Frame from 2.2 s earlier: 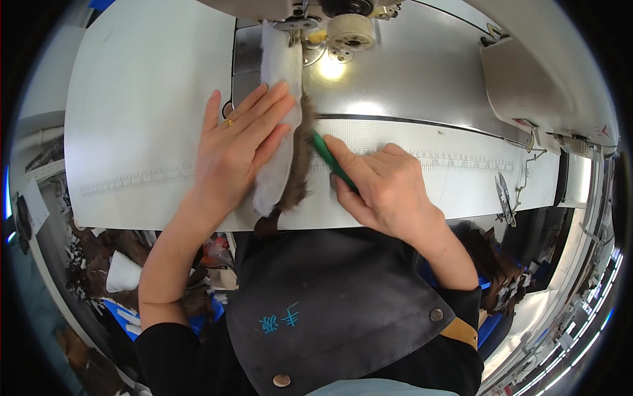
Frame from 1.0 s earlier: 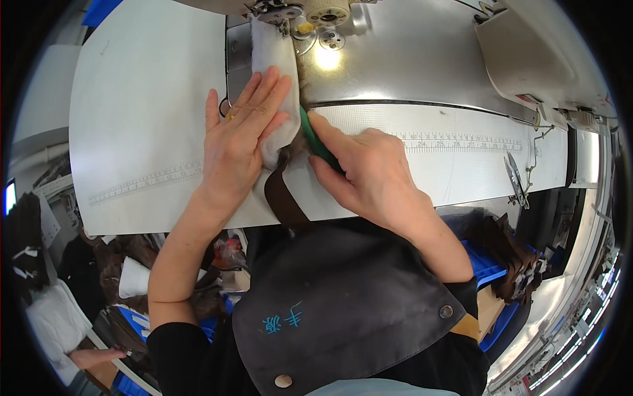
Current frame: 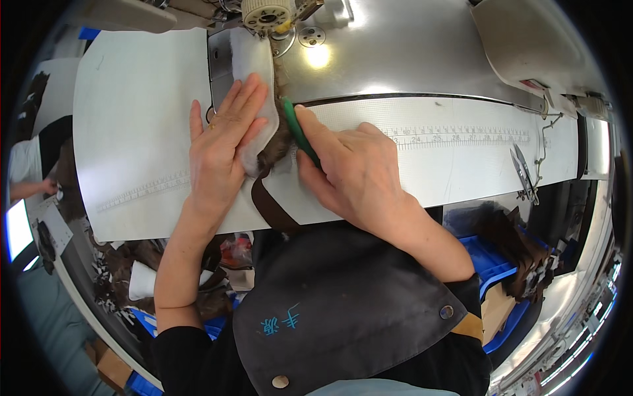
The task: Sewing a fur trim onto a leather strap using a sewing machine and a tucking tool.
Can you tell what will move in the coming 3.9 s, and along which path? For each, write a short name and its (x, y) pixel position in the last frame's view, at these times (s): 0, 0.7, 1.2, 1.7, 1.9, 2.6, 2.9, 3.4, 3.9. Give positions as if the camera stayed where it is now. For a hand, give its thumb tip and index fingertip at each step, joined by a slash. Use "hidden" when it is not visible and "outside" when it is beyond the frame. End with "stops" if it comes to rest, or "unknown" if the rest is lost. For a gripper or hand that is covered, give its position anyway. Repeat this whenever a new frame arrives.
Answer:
green-handled awl: (294, 124) (334, 141) (299, 167) (326, 162) (316, 168) (358, 164) (341, 163) (334, 164) (309, 151)
brown strap with fur trim and white lining: (262, 117) (255, 118) (266, 124) (255, 107) (257, 106) (258, 102) (258, 104) (259, 108) (262, 109)
left hand: (261, 122)/(265, 88) (232, 125)/(233, 110) (276, 63)/(242, 58) (248, 55)/(238, 60) (255, 55)/(242, 59) (261, 90)/(244, 61) (262, 93)/(246, 59) (266, 99)/(245, 66) (271, 84)/(247, 63)
right hand: (310, 152)/(302, 107) (349, 176)/(343, 140) (328, 198)/(313, 161) (341, 197)/(335, 150) (333, 203)/(325, 155) (379, 192)/(372, 162) (360, 186)/(354, 154) (357, 181)/(351, 156) (334, 165)/(324, 141)

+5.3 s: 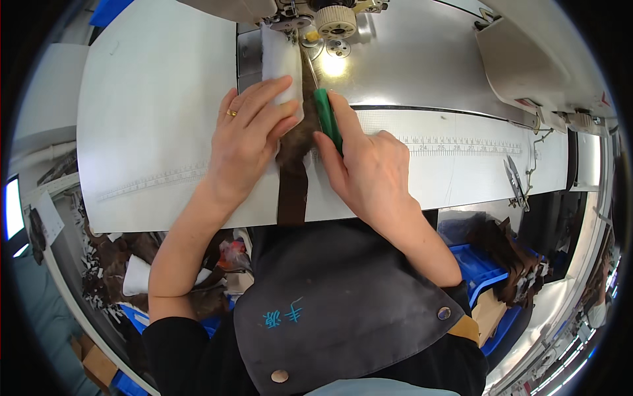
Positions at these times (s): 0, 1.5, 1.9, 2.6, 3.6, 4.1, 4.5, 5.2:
green-handled awl: (324, 109) (315, 126) (349, 147) (316, 130) (355, 144) (261, 198) (358, 140) (311, 111)
brown strap with fur trim and white lining: (291, 111) (283, 112) (283, 114) (284, 115) (295, 93) (290, 98) (290, 87) (285, 91)
left hand: (283, 117)/(289, 104) (278, 117)/(283, 97) (273, 119)/(287, 103) (279, 117)/(286, 102) (277, 89)/(283, 80) (281, 89)/(289, 74) (288, 107)/(290, 96) (284, 106)/(290, 84)
right hand: (321, 137)/(333, 93) (336, 154)/(329, 115) (356, 173)/(347, 136) (336, 156)/(325, 120) (360, 166)/(361, 131) (286, 194)/(285, 191) (363, 163)/(367, 133) (305, 133)/(317, 98)

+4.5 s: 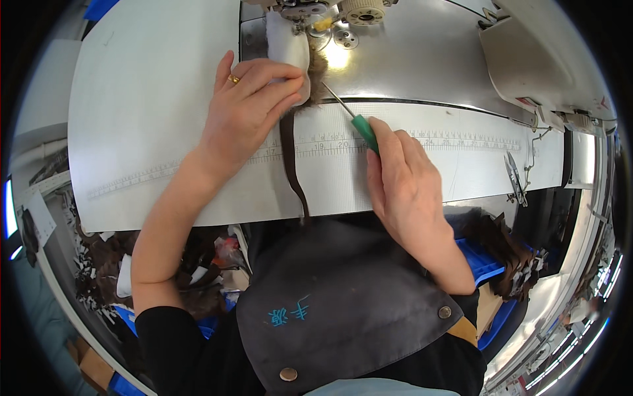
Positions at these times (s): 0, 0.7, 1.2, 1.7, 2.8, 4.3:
green-handled awl: (367, 133) (318, 102) (309, 130) (331, 105) (343, 127) (343, 136)
left hand: (295, 98)/(297, 86) (290, 96)/(298, 73) (290, 97)/(300, 84) (287, 102)/(298, 88) (285, 103)/(304, 86) (277, 106)/(296, 96)
right hand: (371, 156)/(376, 125) (313, 124)/(325, 89) (322, 156)/(316, 111) (330, 124)/(338, 85) (340, 156)/(346, 108) (352, 157)/(347, 118)

